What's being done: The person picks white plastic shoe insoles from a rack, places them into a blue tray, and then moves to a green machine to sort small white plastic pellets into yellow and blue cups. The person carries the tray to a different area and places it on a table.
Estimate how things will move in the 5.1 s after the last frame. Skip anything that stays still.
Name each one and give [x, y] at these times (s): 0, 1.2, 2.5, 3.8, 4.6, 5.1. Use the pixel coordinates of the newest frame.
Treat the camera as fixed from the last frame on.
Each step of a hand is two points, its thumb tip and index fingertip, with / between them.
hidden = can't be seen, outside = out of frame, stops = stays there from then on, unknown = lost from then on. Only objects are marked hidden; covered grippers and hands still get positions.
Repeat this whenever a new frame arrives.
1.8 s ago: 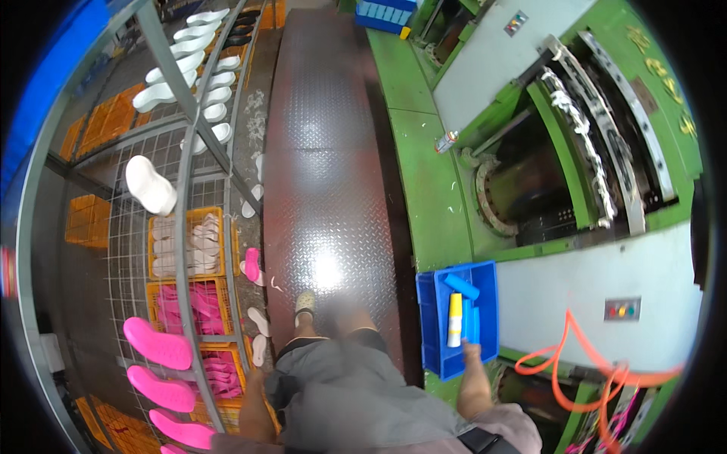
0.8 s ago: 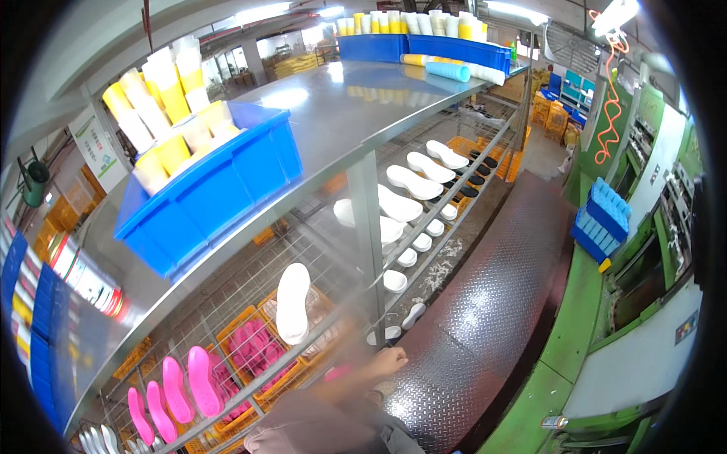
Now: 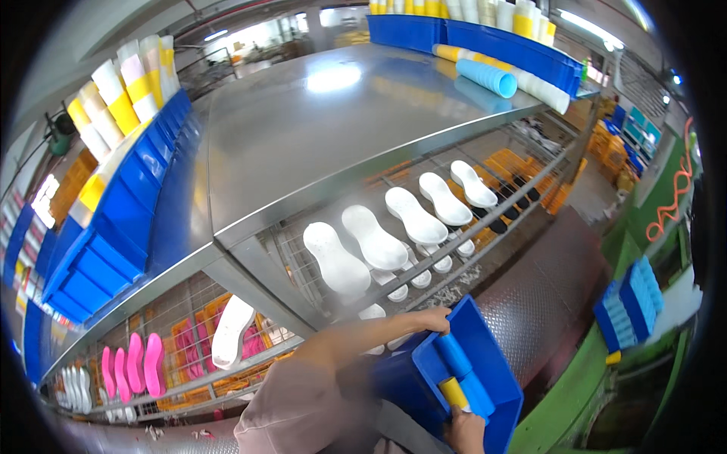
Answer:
blue plastic tray: [454, 380] [572, 231] [589, 183] [621, 165] [611, 154] [604, 161]
stack of yellow and white cups: [456, 396] [595, 232] [607, 171] [622, 147] [616, 142] [607, 153]
left hand: [441, 334]/[450, 323] [559, 207]/[555, 195] [569, 168]/[561, 159] [611, 147]/[611, 143] [600, 141]/[599, 137] [596, 148]/[596, 146]
right hand: [443, 421]/[451, 409] [593, 214]/[600, 221] [593, 172]/[597, 176] [637, 173]/[641, 177] [620, 157]/[623, 160] [614, 162]/[617, 165]

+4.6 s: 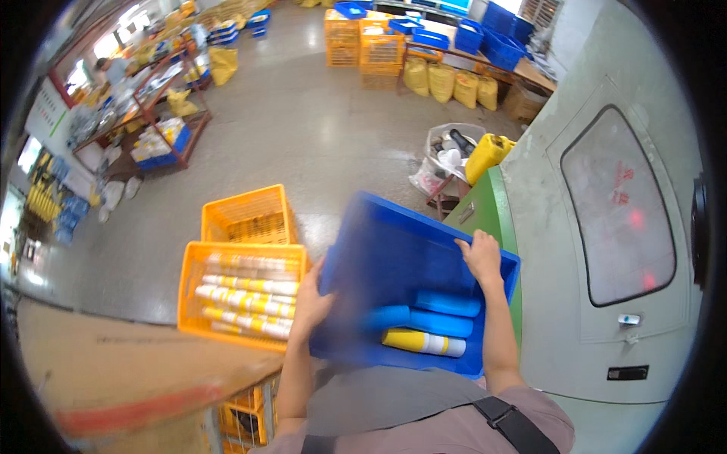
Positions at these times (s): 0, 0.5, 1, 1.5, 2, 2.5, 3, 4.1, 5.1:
blue plastic tray: [411, 289] [385, 163] [360, 75] [323, 36] [305, 16] [294, 7] outside outside [423, 4]
stack of yellow and white cups: [424, 342] [396, 203] [370, 106] [334, 60] [315, 36] [302, 21] [303, 19] [361, 6] [424, 14]
left hand: [335, 292]/[324, 256] [347, 166]/[346, 153] [332, 93]/[330, 87] [302, 58]/[299, 55] [287, 35]/[284, 35] [279, 22]/[277, 24] [279, 16]/[276, 17] [343, 1]/[346, 2] [421, 9]/[424, 11]
right hand: [457, 241]/[474, 241] [421, 153]/[432, 155] [385, 86]/[393, 87] [341, 49]/[348, 48] [318, 29]/[322, 28] [309, 17]/[312, 15] [314, 20]/[316, 21] [365, 9]/[366, 10] [421, 17]/[421, 18]

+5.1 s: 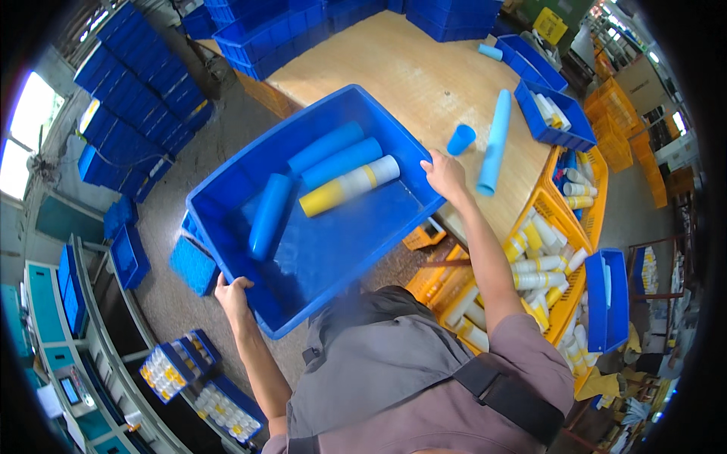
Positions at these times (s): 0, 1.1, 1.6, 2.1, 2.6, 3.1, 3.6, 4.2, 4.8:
blue plastic tray: [315, 207] [317, 26] [267, 55] stops
stack of yellow and white cups: [350, 186] [448, 28] hidden hidden hidden hidden hidden hidden hidden
left hand: [246, 282]/[239, 266] [352, 94]/[344, 101] [237, 134]/[237, 141] [135, 175]/[136, 183] [197, 216]/[205, 215] [104, 264]/[108, 268] [72, 269]/[73, 273] [63, 271]/[63, 274] [63, 271]/[63, 273]
right hand: [423, 161]/[431, 158] [453, 31]/[457, 21] outside [76, 97]/[81, 93] [49, 138]/[48, 139] [39, 194]/[40, 198] [65, 245]/[63, 249] stops

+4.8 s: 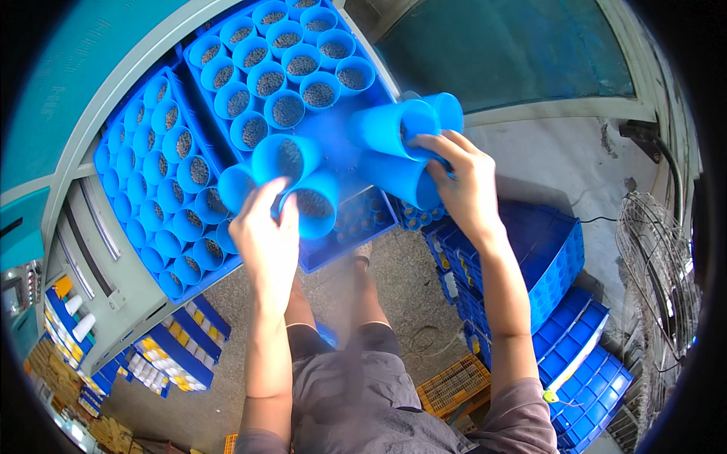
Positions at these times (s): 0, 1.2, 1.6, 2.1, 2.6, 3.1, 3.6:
bunch of blue cups with pellets: [279, 182] [299, 174] stops
bunch of blue cups with pellets: [409, 142] [366, 136] stops
bunch of blue cups with pellets: [245, 93] [235, 97] [203, 108] [262, 101] [268, 105] stops
bunch of blue cups with pellets: [334, 70] [351, 43] [378, 31] [332, 69] [325, 68] stops
left hand: [288, 195]/[281, 180] [241, 116]/[230, 97] [199, 122]/[192, 104] [275, 107]/[277, 93] [273, 300]/[266, 291] [350, 358]/[351, 355] [341, 380]/[341, 376]
right hand: [428, 164]/[418, 143] [369, 53]/[356, 36] [400, 40]/[389, 22] [336, 81]/[327, 67] [368, 266]/[359, 257] [351, 271]/[348, 266] [337, 381]/[327, 380]

